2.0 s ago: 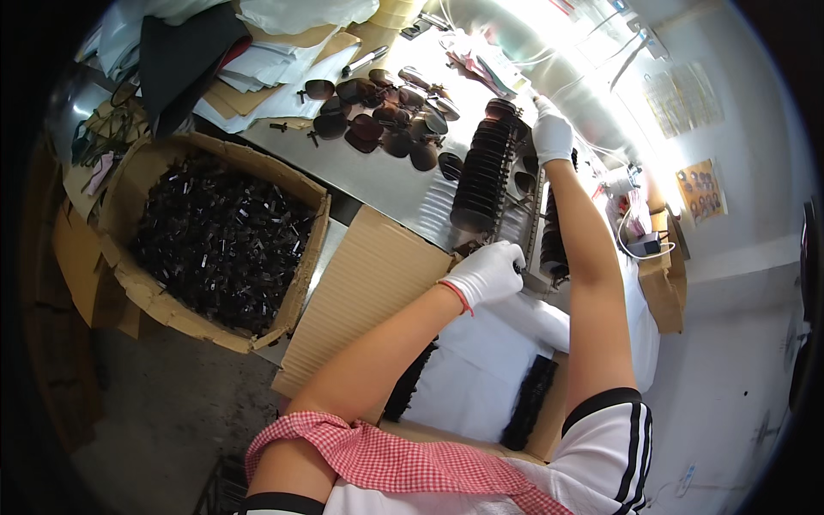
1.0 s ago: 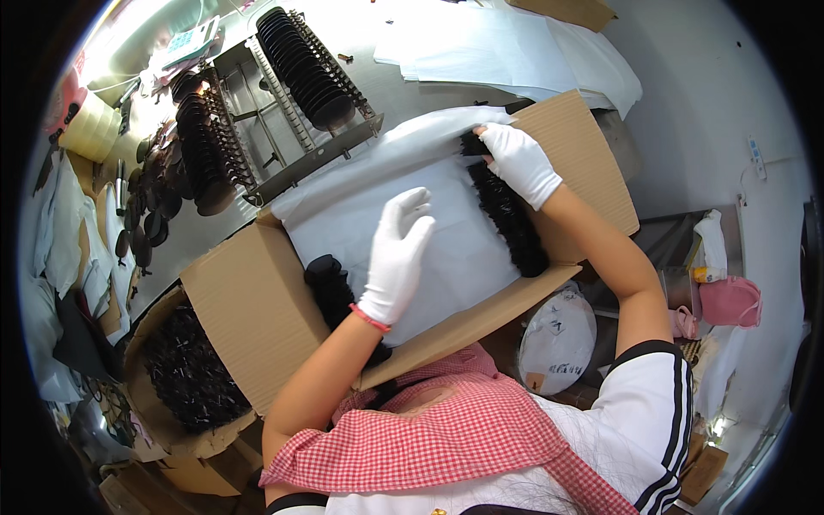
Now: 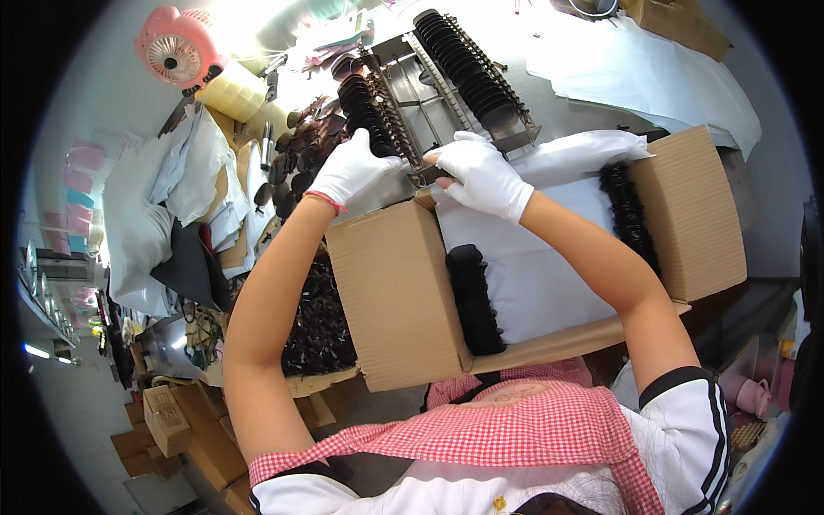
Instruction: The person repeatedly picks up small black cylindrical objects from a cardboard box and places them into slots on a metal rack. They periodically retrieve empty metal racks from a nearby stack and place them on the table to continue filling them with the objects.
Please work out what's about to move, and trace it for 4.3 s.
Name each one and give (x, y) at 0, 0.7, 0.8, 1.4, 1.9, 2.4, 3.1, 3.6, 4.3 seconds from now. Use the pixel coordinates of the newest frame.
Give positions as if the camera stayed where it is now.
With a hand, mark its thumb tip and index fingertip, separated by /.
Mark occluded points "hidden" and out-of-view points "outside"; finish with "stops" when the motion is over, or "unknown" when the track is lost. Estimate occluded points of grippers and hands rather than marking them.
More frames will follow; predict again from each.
stack of dark lenses: hidden (414, 187) (429, 196) (462, 136) (442, 155) (453, 159) (444, 140) stops
left hand: (395, 162)/(367, 147) (413, 232)/(408, 206) (413, 229)/(410, 209) (382, 123)/(371, 122) (382, 164)/(386, 157) (382, 93)/(380, 101) (381, 144)/(387, 137) (385, 71)/(365, 63) (341, 53)/(334, 44)
right hand: (441, 184)/(429, 160) (405, 232)/(387, 170) (417, 209)/(406, 174) (447, 155)/(438, 123) (433, 169)/(423, 132) (449, 179)/(428, 149) (434, 158)/(425, 119) (443, 157)/(432, 130) (439, 160)/(428, 134)

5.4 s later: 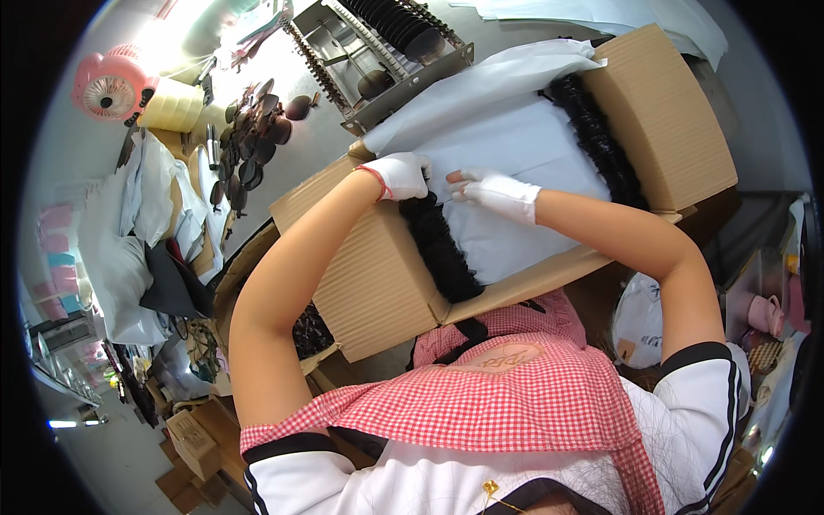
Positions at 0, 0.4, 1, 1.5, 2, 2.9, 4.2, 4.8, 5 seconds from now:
stack of dark lenses: hidden hidden hidden hidden hidden (394, 78) (371, 46) (369, 57) (370, 60)
left hand: (422, 193)/(420, 184) (433, 195)/(431, 199) (430, 150)/(428, 175) (405, 74)/(384, 54) (439, 49)/(399, 47) (371, 83)/(361, 82) (368, 44)/(372, 46) outside outside
right hand: (459, 193)/(448, 179) (438, 206)/(435, 195) (418, 207)/(419, 173) (423, 157)/(408, 133) (398, 146)/(381, 96) (386, 94)/(377, 58) (356, 72)/(355, 23) (371, 68)/(363, 52) (375, 73)/(365, 58)

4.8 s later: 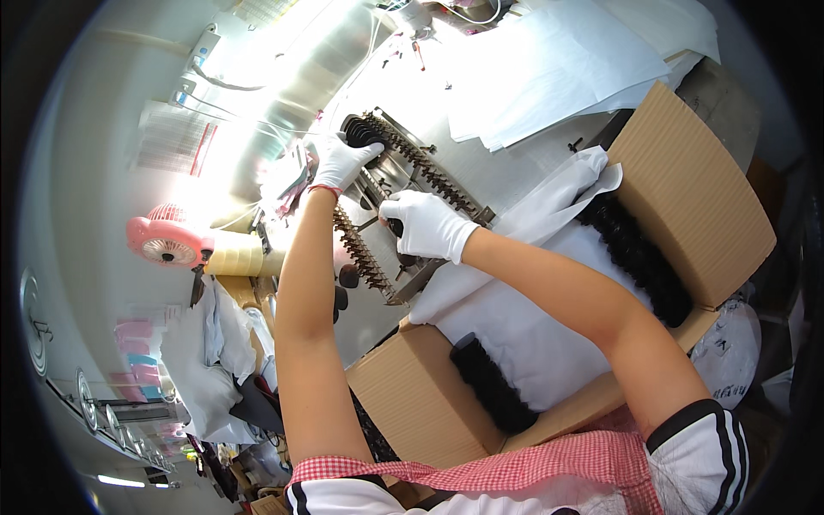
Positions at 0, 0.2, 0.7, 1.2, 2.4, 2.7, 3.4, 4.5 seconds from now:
metal lens rack: (397, 200) (397, 200) (397, 200) (397, 200) (397, 200) (397, 200) (397, 200) (278, 332)
stack of dark lenses: (395, 225) (397, 230) (396, 224) (395, 216) (416, 290) (462, 324) (468, 326) hidden
left hand: (381, 146)/(347, 133) (377, 146)/(336, 128) (370, 152)/(361, 153) (382, 213)/(388, 224) (425, 273)/(409, 245) (472, 341)/(472, 320) (487, 309)/(476, 303) (282, 388)/(219, 374)
right hand: (401, 237)/(388, 222) (405, 243)/(392, 230) (399, 233)/(391, 215) (386, 236)/(383, 192) (417, 314)/(385, 265) (516, 343)/(486, 297) (449, 242)/(413, 232) (331, 350)/(366, 323)

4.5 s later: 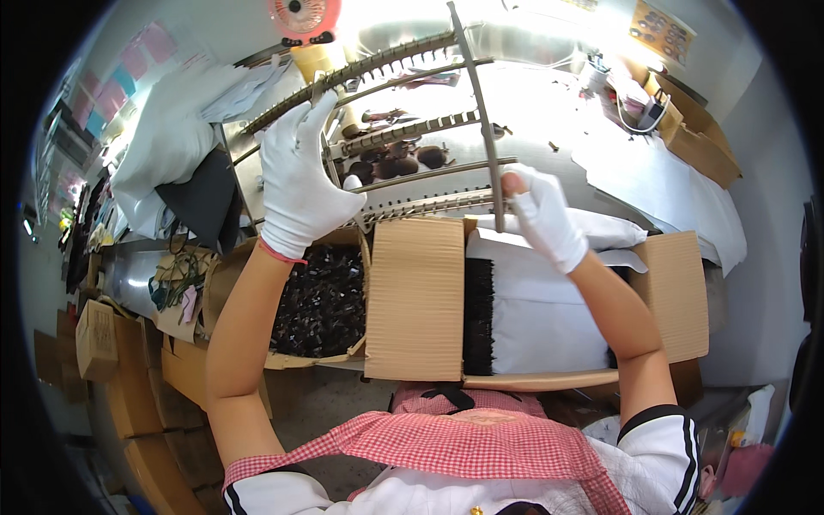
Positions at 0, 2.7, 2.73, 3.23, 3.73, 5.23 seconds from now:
metal lens rack: (373, 135) (537, 468) (526, 477) (424, 509) outside hidden
left hand: (337, 175)/(330, 94) (549, 472)/(585, 511) (543, 474)/(575, 512) (437, 478)/(455, 485) (409, 486)/(424, 485) (545, 229)/(554, 210)
right hand: (499, 176)/(506, 190) (513, 491)/(547, 486) (503, 498)/(530, 494) (421, 512)/outside outside outside

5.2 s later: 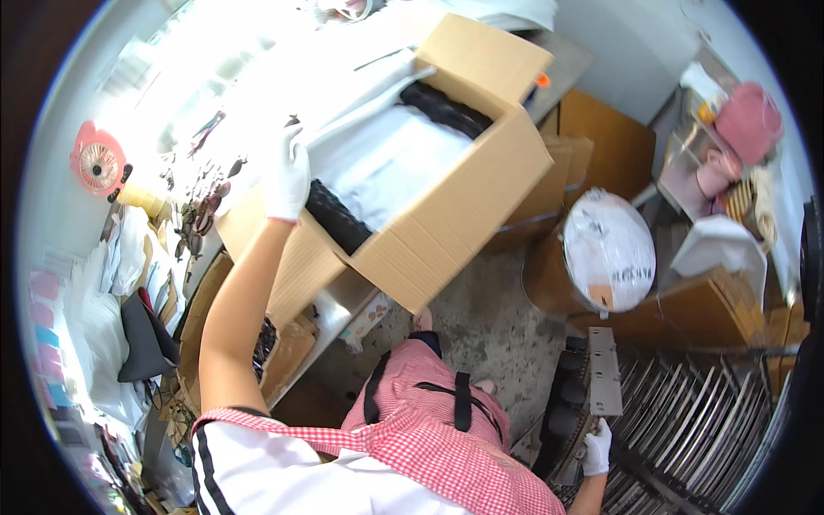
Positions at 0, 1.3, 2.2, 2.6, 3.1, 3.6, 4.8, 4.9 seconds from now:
metal rack with four lens rows: (582, 406) (482, 46) (330, 10) (270, 49) (276, 76) (280, 83) (290, 87) (288, 85)
left hand: (306, 149)/(300, 131) (278, 111)/(272, 111) outside (200, 24)/(205, 26) (206, 45)/(213, 46) (279, 120)/(293, 121) (329, 115)/(319, 96) (326, 110)/(315, 91)
right hand: (582, 437)/(589, 428) (566, 23)/(573, 26) outside/(332, 2) (295, 26)/(281, 17) outside/(259, 15) (324, 72)/(323, 77) (341, 72)/(324, 61) (340, 62)/(324, 53)

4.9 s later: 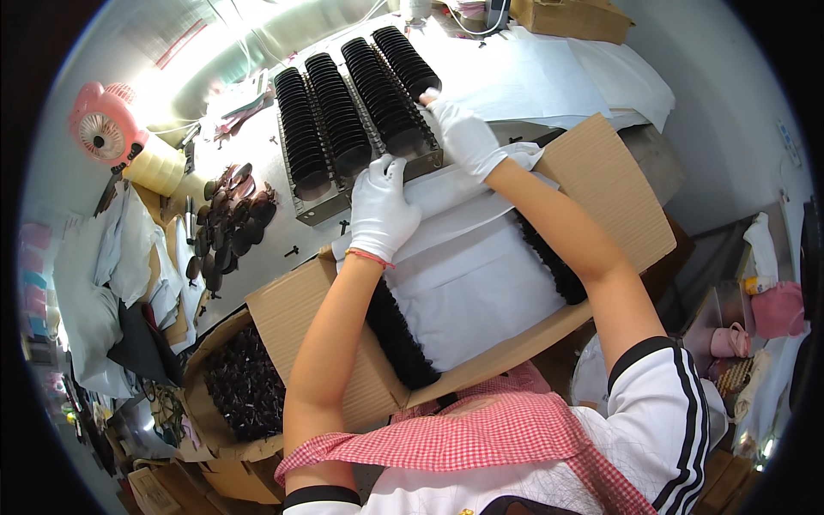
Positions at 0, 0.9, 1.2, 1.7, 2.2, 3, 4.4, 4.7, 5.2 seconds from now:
stack of dark lenses: hidden (414, 87) (406, 102) (435, 229) hidden hidden hidden hidden hidden
white liner sheet: (457, 257) (457, 257) (457, 257) (457, 257) (460, 235) (450, 245) (465, 275) (457, 252) (450, 243)
left hand: (404, 193)/(396, 156) (417, 174)/(416, 162) (418, 174)/(416, 160) (407, 196)/(428, 182) (436, 270)/(435, 233) (373, 236)/(359, 214) (421, 236)/(410, 207) (408, 236)/(393, 211) (361, 250)/(349, 234)
right hand: (442, 119)/(424, 95) (420, 103)/(399, 79) (414, 102)/(394, 84) (444, 244)/(425, 202) (492, 209)/(484, 182) (501, 173)/(501, 157) (408, 280)/(379, 252) (483, 207)/(476, 170) (530, 167)/(539, 156)

